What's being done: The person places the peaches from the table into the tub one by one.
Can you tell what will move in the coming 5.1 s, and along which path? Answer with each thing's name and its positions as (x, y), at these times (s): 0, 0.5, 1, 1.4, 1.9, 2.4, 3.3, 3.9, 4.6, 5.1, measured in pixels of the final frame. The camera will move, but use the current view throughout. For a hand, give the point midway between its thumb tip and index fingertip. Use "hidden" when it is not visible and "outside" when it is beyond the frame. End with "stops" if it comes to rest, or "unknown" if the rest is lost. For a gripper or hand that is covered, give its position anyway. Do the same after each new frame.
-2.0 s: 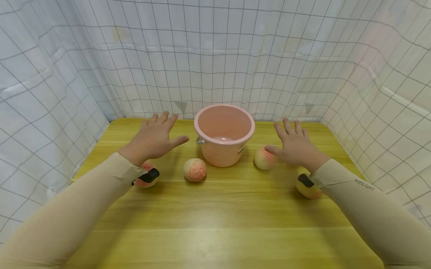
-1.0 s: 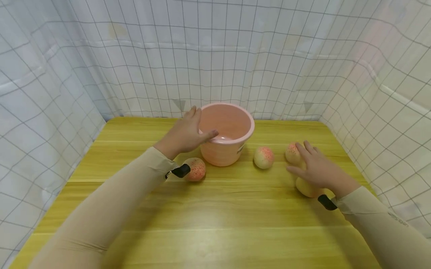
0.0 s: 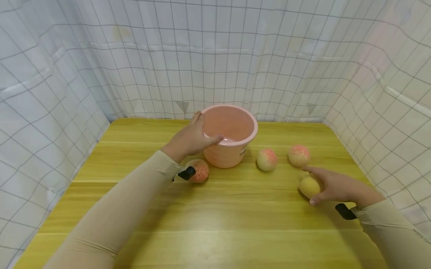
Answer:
large yellow peach: (311, 187) (312, 186) (312, 186) (311, 186) (312, 174) (301, 147) (260, 108) (241, 108) (233, 110) (231, 111)
right hand: (298, 184) (303, 188) (304, 190) (304, 190) (301, 176) (290, 149) (250, 111) (232, 111) (223, 114) (222, 114)

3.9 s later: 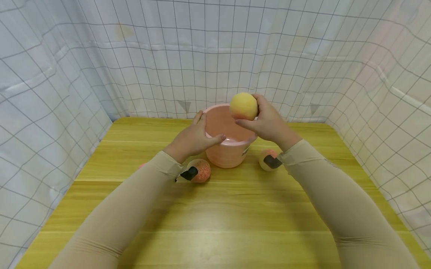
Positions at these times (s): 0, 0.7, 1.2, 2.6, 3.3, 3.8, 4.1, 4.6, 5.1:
large yellow peach: (243, 108) (235, 110) (234, 111) (218, 137) stops
right hand: (234, 111) (226, 113) (225, 114) (230, 109) (247, 117) (264, 131) (275, 143) (289, 158) (293, 159)

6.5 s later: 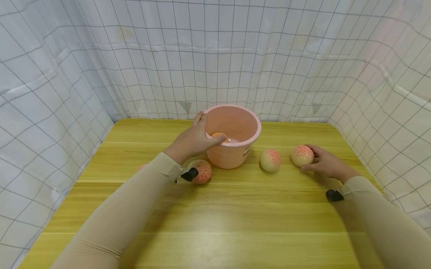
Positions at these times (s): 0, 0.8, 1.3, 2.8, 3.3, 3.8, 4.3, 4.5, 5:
red-speckled peach: (302, 155) (303, 155) (303, 153) (293, 133) (287, 126) (280, 118) (266, 114) (261, 113) (249, 113)
right hand: (294, 157) (295, 156) (294, 153) (282, 135) (277, 128) (269, 121) (255, 117) (251, 117) (240, 116)

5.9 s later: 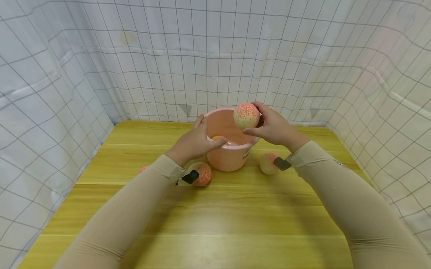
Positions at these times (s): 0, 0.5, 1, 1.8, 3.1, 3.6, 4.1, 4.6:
red-speckled peach: (246, 117) (241, 120) (236, 143) stops
right hand: (237, 120) (238, 119) (240, 116) (245, 118) (257, 140) (258, 150) (257, 157) (258, 164)

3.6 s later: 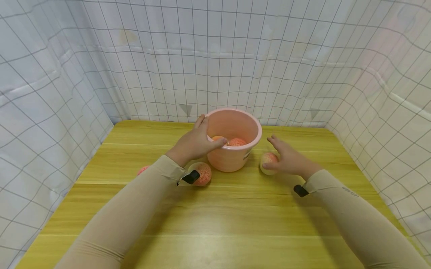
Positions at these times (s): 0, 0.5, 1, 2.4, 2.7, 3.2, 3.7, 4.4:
pale peach with pink blush: (269, 163) (269, 163) (270, 163) (269, 163) (269, 163) (270, 160) (271, 157) (275, 143)
right hand: (258, 150) (258, 157) (259, 164) (258, 164) (259, 164) (259, 162) (260, 158) (264, 145)

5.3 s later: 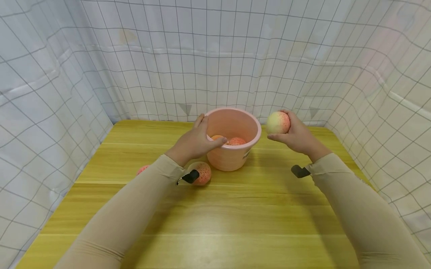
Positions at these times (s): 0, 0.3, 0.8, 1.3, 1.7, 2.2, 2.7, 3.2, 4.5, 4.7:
pale peach with pink blush: (278, 124) (273, 121) (264, 118) (253, 117) (249, 118) (245, 119) (243, 119) (242, 119) (238, 142) (238, 142)
right hand: (266, 123) (261, 120) (251, 118) (242, 117) (238, 118) (233, 119) (231, 120) (231, 120) (233, 114) (235, 113)

